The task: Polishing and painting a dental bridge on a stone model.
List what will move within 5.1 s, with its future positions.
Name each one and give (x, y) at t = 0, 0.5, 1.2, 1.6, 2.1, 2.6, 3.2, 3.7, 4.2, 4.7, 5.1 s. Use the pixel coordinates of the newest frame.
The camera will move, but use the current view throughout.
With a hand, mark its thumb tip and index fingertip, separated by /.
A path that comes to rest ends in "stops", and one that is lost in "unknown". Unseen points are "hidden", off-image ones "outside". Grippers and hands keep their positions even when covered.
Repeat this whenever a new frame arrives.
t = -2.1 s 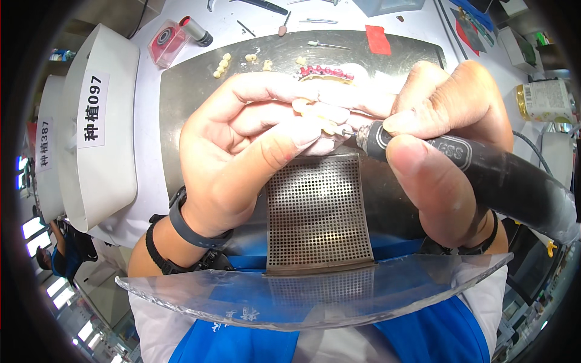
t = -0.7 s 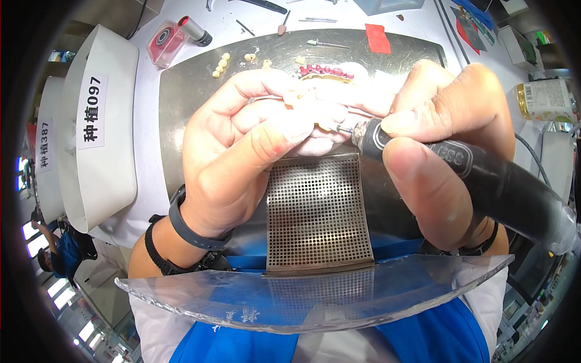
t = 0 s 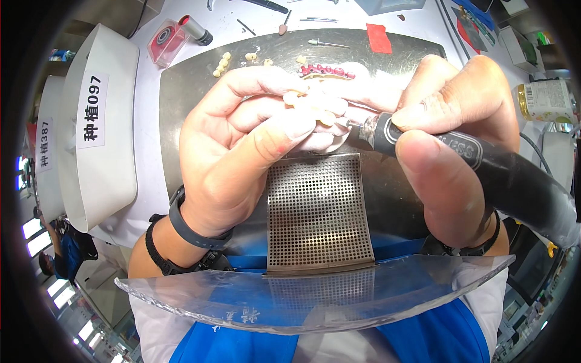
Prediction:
dark gray rotary handpiece: (472, 163) (470, 170) (468, 174) (464, 164) (475, 169) (453, 10) outside stops
ivory dental bridge: (310, 107) (311, 110) (312, 116) (314, 114) (317, 112) (264, 86) (323, 112) (336, 65) (344, 72) (328, 80) (334, 82)
stone dental model with metal framework: (330, 89) (330, 89) (330, 89) (330, 89) (330, 89) (330, 89) (330, 89) (319, 105) (327, 109) (321, 160) (318, 160)
left hand: (289, 125)/(285, 78) (290, 130)/(287, 83) (302, 141)/(289, 85) (301, 139)/(292, 85) (302, 127)/(295, 82) (253, 96)/(262, 75) (295, 128)/(283, 29) (333, 159)/(310, 39) (321, 145)/(327, 48) (311, 296)/(288, 52) (304, 306)/(297, 63)
right hand: (413, 150)/(431, 116) (397, 152)/(412, 123) (394, 148)/(411, 125) (395, 145)/(408, 123) (396, 138)/(414, 112) outside/(429, 11) (343, 128)/(311, 85) (357, 76)/(363, 58) (399, 77)/(376, 45) (337, 162)/(362, 40) (336, 164)/(367, 52)

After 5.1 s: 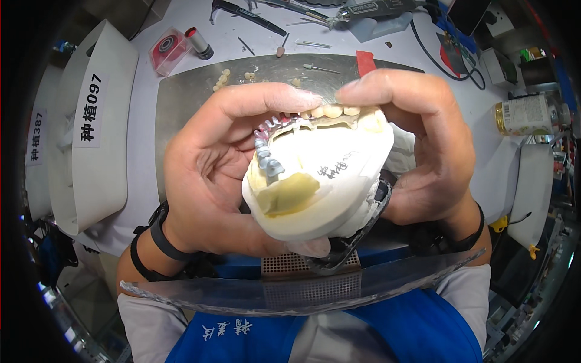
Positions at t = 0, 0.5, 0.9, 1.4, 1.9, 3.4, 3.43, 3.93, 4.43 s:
ivory dental bridge: (334, 111) (328, 114) (341, 121) (350, 129) (341, 138) (350, 117) (344, 120) (322, 130) (320, 139)
stone dental model with metal framework: (320, 174) (318, 183) (327, 189) (326, 192) (330, 200) (332, 144) (330, 144) (321, 162) (321, 169)
left hand: (312, 295)/(300, 90) (306, 305)/(291, 86) (306, 303)/(278, 79) (301, 315)/(277, 67) (314, 301)/(286, 70) (330, 205)/(299, 68) (339, 218)/(307, 73) (318, 225)/(302, 111) (314, 214)/(297, 123)
right hand: (328, 179)/(363, 87) (325, 180)/(363, 91) (320, 191)/(344, 89) (328, 181)/(341, 112) (318, 190)/(327, 121) (323, 180)/(335, 100) (320, 178)/(330, 106) (319, 205)/(346, 108) (316, 207)/(343, 118)

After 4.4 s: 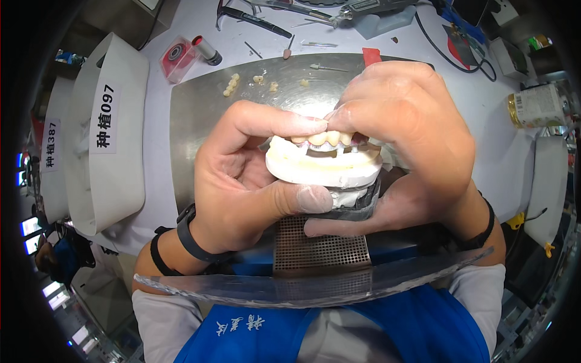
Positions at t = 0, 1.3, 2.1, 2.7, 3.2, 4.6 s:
ivory dental bridge: (325, 138) (417, 49) (342, 120) (343, 119) (367, 85) (385, 109)
stone dental model with metal framework: (325, 168) (331, 167) (323, 166) (326, 162) (296, 139) (299, 130)
red-tipped wooden paintbrush: hidden hidden hidden hidden outside (450, 177)
left hand: (321, 212)/(301, 123) (341, 222)/(321, 85) (337, 242)/(313, 84) (340, 231)/(317, 86) (304, 171)/(287, 94) (319, 155)/(278, 85)
right hand: (325, 205)/(345, 117) (450, 63)/(425, 52) (378, 121)/(354, 142) (378, 111)/(349, 139) (374, 98)/(373, 80) (402, 167)/(397, 156)

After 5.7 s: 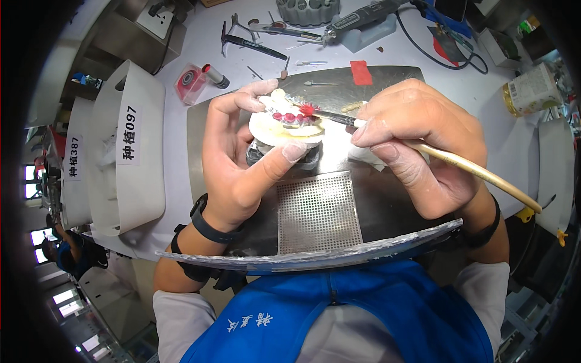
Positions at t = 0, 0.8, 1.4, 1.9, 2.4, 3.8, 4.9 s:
stone dental model with metal framework: (285, 129) (285, 129) (284, 125) (271, 120) (294, 120) (304, 152) (303, 151)
red-tipped wooden paintbrush: (418, 147) (414, 140) (409, 154) (437, 112) (420, 143) (414, 127) (411, 134)
left hand: (297, 150)/(260, 102) (296, 151)/(260, 102) (287, 145)/(258, 100) (295, 147)/(249, 108) (305, 139)/(290, 123) (285, 147)/(312, 103) (285, 146)/(314, 102)
right hand: (376, 148)/(368, 139) (385, 144)/(372, 137) (381, 148)/(364, 141) (430, 116)/(408, 100) (383, 140)/(375, 127) (373, 137)/(365, 131) (376, 152)/(367, 145)

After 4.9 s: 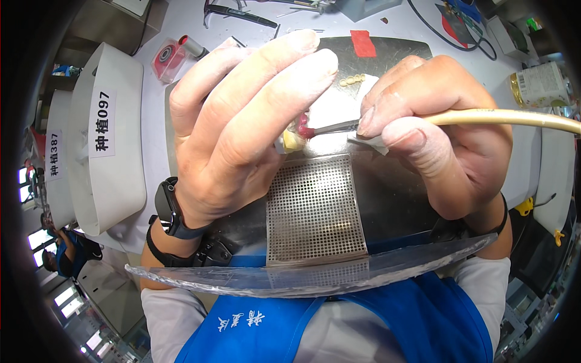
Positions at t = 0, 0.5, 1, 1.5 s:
stone dental model with metal framework: (294, 132) (293, 126) (293, 119) (289, 117)
red-tipped wooden paintbrush: (438, 118) (439, 136) (453, 100) (456, 98)
right hand: (391, 138)/(379, 128) (384, 143)/(374, 129) (393, 101)/(382, 94) (395, 108)/(384, 100)

